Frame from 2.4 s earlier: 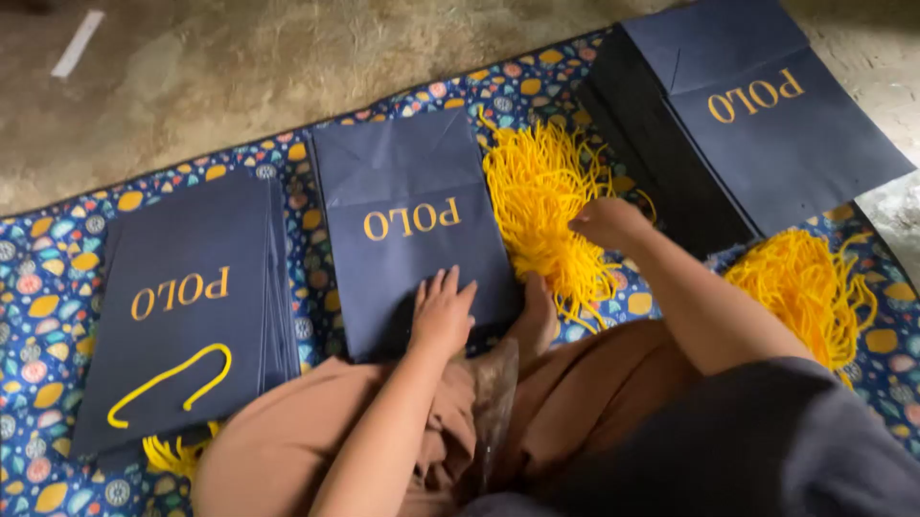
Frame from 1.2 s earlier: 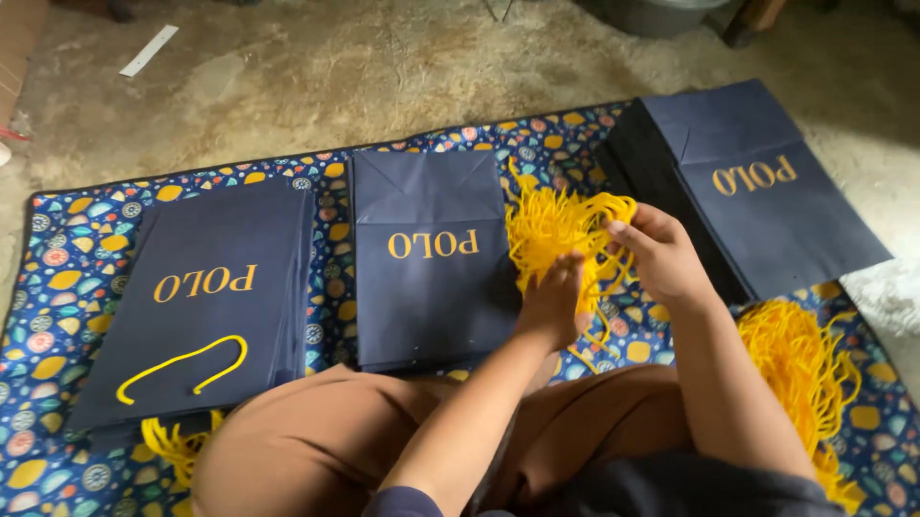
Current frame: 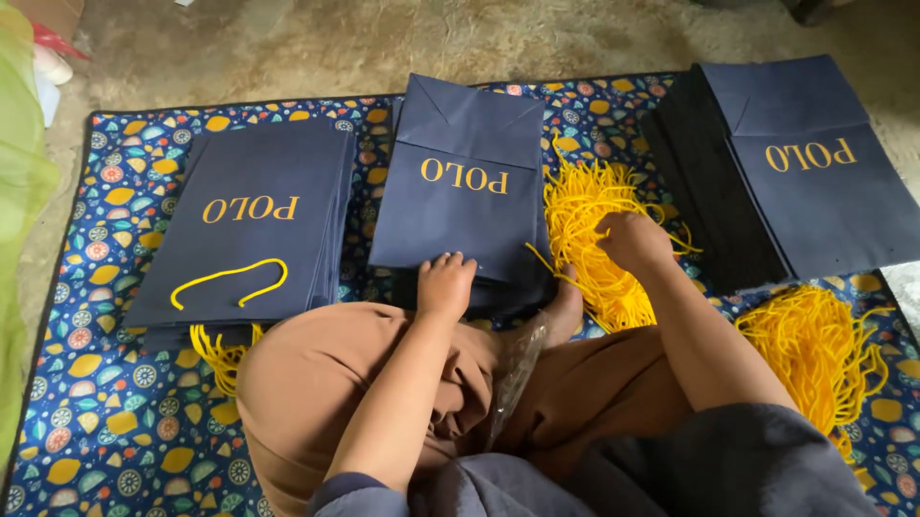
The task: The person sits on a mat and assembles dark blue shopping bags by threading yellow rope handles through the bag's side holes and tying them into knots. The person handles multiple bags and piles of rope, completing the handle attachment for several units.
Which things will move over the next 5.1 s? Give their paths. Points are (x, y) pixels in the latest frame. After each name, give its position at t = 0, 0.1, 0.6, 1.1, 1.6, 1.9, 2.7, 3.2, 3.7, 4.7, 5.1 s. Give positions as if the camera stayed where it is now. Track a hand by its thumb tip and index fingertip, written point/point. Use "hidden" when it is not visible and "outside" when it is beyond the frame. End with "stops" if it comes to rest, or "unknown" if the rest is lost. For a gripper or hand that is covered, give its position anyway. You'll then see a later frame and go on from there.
dark blue POLO paper bag: (460, 187) (463, 186) (458, 179) (458, 177) (450, 199) (448, 203) (452, 212) (465, 212) (467, 214) (440, 220) (445, 215)
yellow rope handle: hidden hidden hidden hidden hidden hidden (588, 223) (420, 268) (447, 259) stops
left hand: (464, 274)/(472, 269) (466, 259)/(473, 255) (455, 239)/(442, 241) (428, 236)/(432, 239) (401, 234)/(402, 220) (398, 237)/(392, 213) (409, 248)/(369, 237) (422, 242)/(427, 235) (446, 254)/(448, 245) (430, 259)/(413, 226) (431, 264)/(420, 230)
right hand: (602, 242)/(600, 231) (603, 230)/(602, 227) (504, 252)/(498, 242) (452, 295)/(449, 268) (522, 256)/(519, 247) (554, 270)/(570, 266) (576, 218)/(583, 217) (467, 297)/(463, 288) (465, 262)/(461, 248) (451, 262)/(452, 256) (456, 263)/(455, 257)

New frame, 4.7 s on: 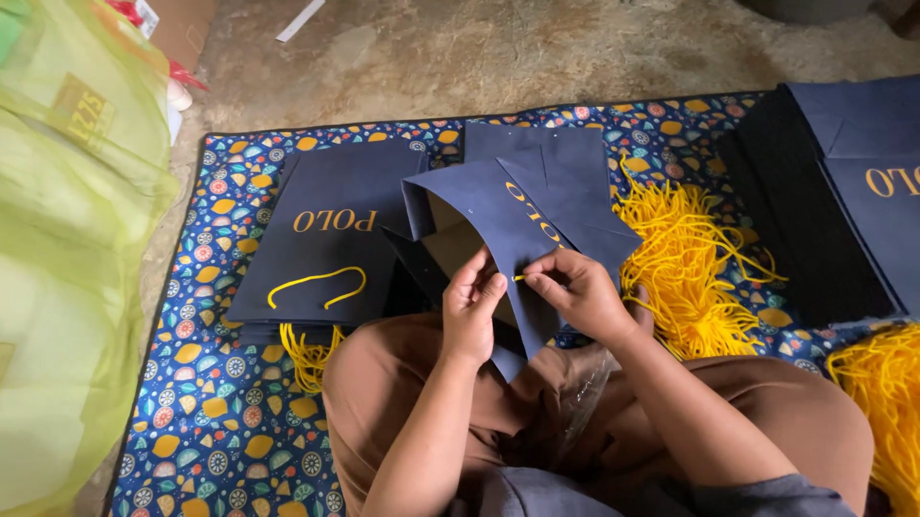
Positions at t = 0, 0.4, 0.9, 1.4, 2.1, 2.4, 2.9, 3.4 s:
left hand: (508, 273)/(491, 242) (508, 278)/(500, 245) (515, 286)/(508, 247) (509, 285)/(501, 246) (515, 280)/(518, 244) (517, 287)/(524, 244) (517, 283)/(526, 247) (515, 290)/(518, 245)
right hand: (528, 277)/(529, 272) (533, 279)/(533, 272) (532, 281)/(531, 277) (528, 277)/(528, 278) (527, 278)/(533, 283) (522, 289)/(526, 284) (547, 281)/(542, 289) (541, 285)/(535, 290)

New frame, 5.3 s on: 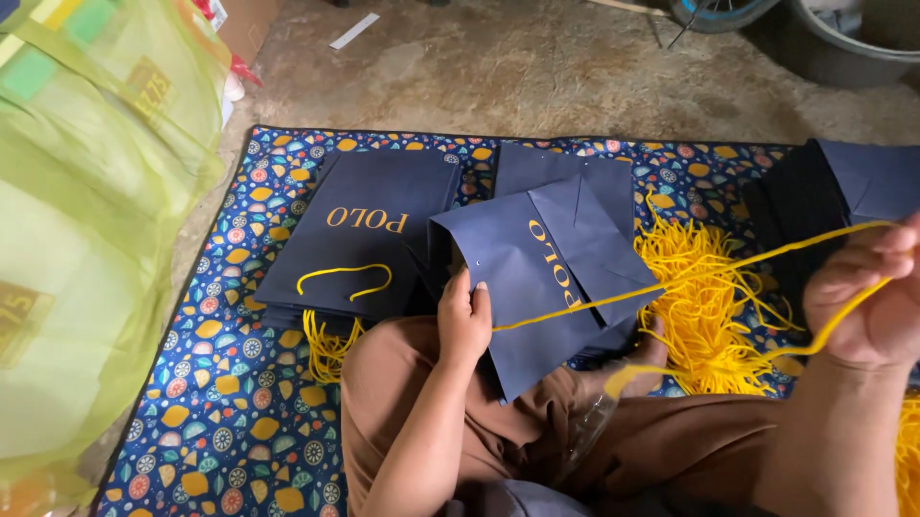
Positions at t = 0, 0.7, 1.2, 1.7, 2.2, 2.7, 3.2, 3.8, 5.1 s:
dark blue POLO paper bag: (539, 276) (551, 279) stops
yellow rope handle: (733, 264) (610, 338) (573, 282) (617, 316) (647, 303) (585, 299) (586, 307) (573, 327) (560, 327)
left hand: (479, 285)/(479, 261) (512, 301)/(496, 282) (540, 314)/(516, 275) (529, 316)/(487, 275) (621, 322)/(620, 314) (574, 292)/(580, 290) (565, 301)/(565, 297) (555, 304)/(556, 309) (532, 291)/(530, 288)
right hand: (914, 247)/(916, 228) (684, 238)/(676, 225) (616, 246)/(585, 228) (623, 256)/(605, 233) (750, 263)/(727, 236) (596, 308)/(592, 294) (577, 300)/(573, 304) (566, 298)/(563, 310) (556, 292)/(553, 295)

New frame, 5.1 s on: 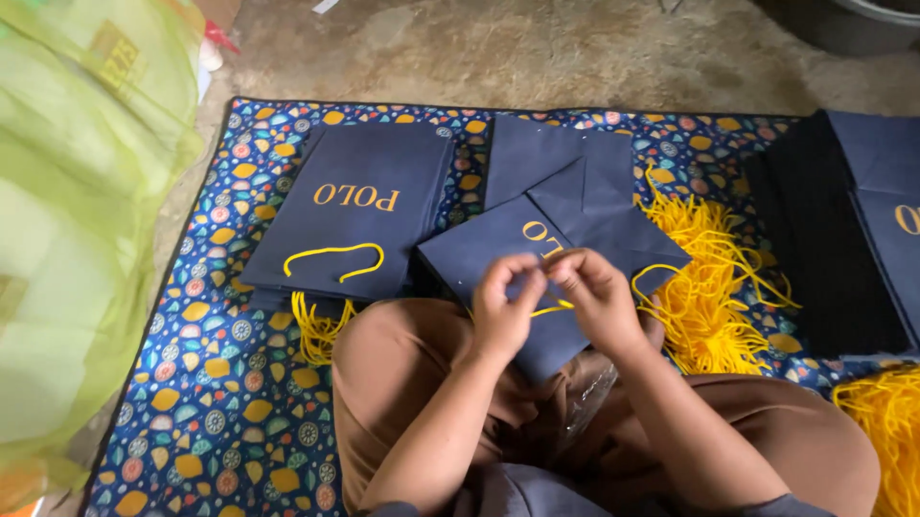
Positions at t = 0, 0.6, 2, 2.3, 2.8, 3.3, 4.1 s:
dark blue POLO paper bag: (546, 258) (552, 259) (566, 240) (565, 243) (562, 245) (564, 244) (556, 250)
yellow rope handle: (558, 304) (530, 310) (566, 328) (569, 329) (574, 336) (578, 345) (576, 343)
left hand: (529, 268)/(527, 264) (461, 262)/(455, 271) (535, 291)/(536, 267) (538, 294)/(544, 273) (532, 289)/(542, 272) (541, 296)/(554, 281) (529, 289)/(543, 273)
right hand: (554, 268)/(551, 272) (528, 281)/(529, 266) (542, 282)/(546, 274) (545, 280)/(567, 268) (547, 284)/(570, 273) (561, 288)/(590, 277) (542, 286)/(571, 273)

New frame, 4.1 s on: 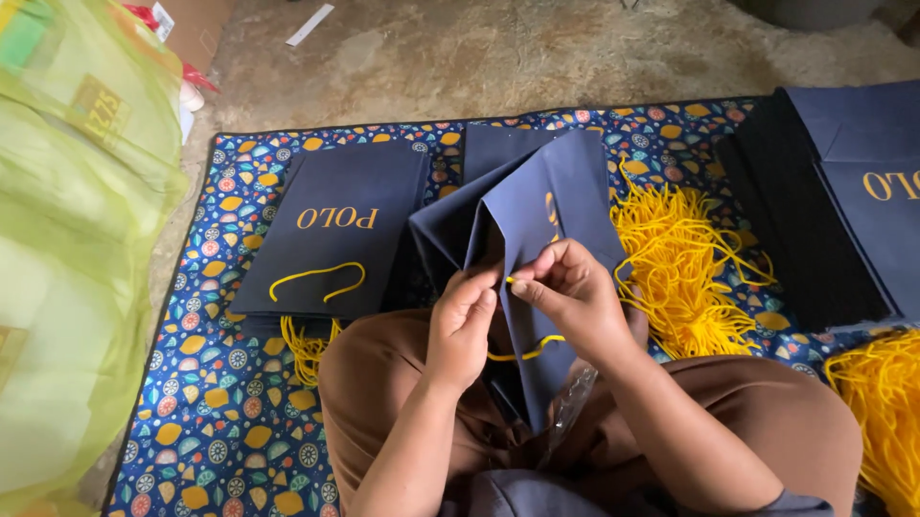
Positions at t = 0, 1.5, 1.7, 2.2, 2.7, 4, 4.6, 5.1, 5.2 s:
dark blue POLO paper bag: (525, 251) (519, 265) (522, 265) (524, 264) (523, 267) (519, 273) (525, 272) (527, 285) (527, 283)
left hand: (493, 292)/(505, 275) (484, 292)/(492, 273) (492, 297)/(502, 278) (502, 302)/(523, 285) (491, 294)/(501, 273) (499, 291)/(510, 253) (485, 289)/(487, 257) (485, 345)/(487, 319) (510, 366)/(492, 321)
right hand: (509, 288)/(535, 272) (507, 294)/(511, 279) (514, 292)/(521, 279) (528, 292)/(549, 277) (514, 296)/(524, 277) (531, 287)/(532, 268) (529, 287)/(535, 268) (523, 280)/(525, 263) (524, 283)/(526, 265)

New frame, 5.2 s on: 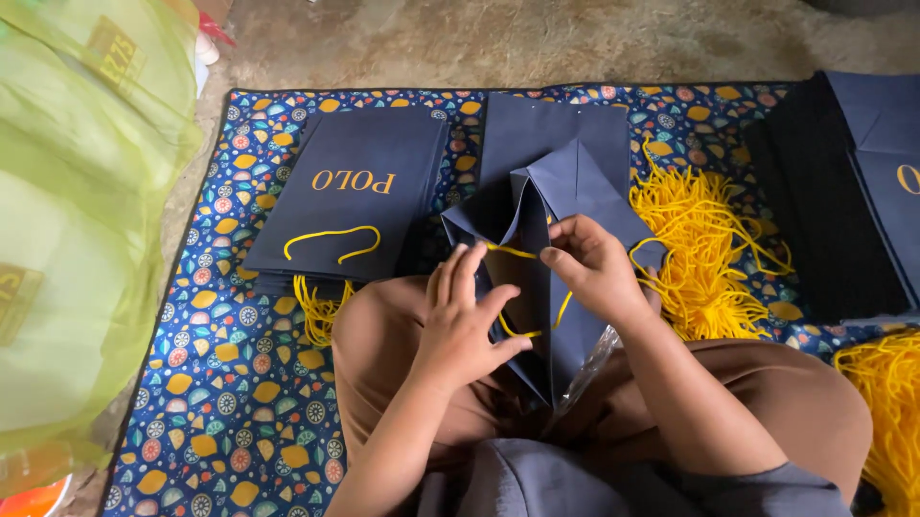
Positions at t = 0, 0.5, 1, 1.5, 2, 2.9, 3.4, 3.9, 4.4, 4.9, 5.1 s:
yellow rope handle: (562, 306) (568, 314) (537, 292) (483, 287) (475, 291) (463, 313) (469, 315) (469, 316) (475, 315) (474, 319) (470, 321)
left hand: (527, 335)/(512, 289) (511, 307)/(514, 274) (532, 331)/(526, 337) (492, 304)/(486, 316) (447, 302)/(459, 298) (467, 332)/(465, 333) (469, 335)/(470, 329) (472, 324)/(461, 324) (472, 323)/(471, 327) (471, 325)/(460, 333) (465, 327)/(453, 333)
right hand: (544, 254)/(548, 237) (542, 261)/(545, 241) (559, 247)/(563, 229) (506, 279)/(503, 263) (492, 314)/(490, 303) (471, 344)/(470, 337) (473, 326)/(473, 315) (482, 321)/(477, 324) (480, 315)/(477, 325) (471, 335)/(470, 326) (477, 333)/(477, 325)

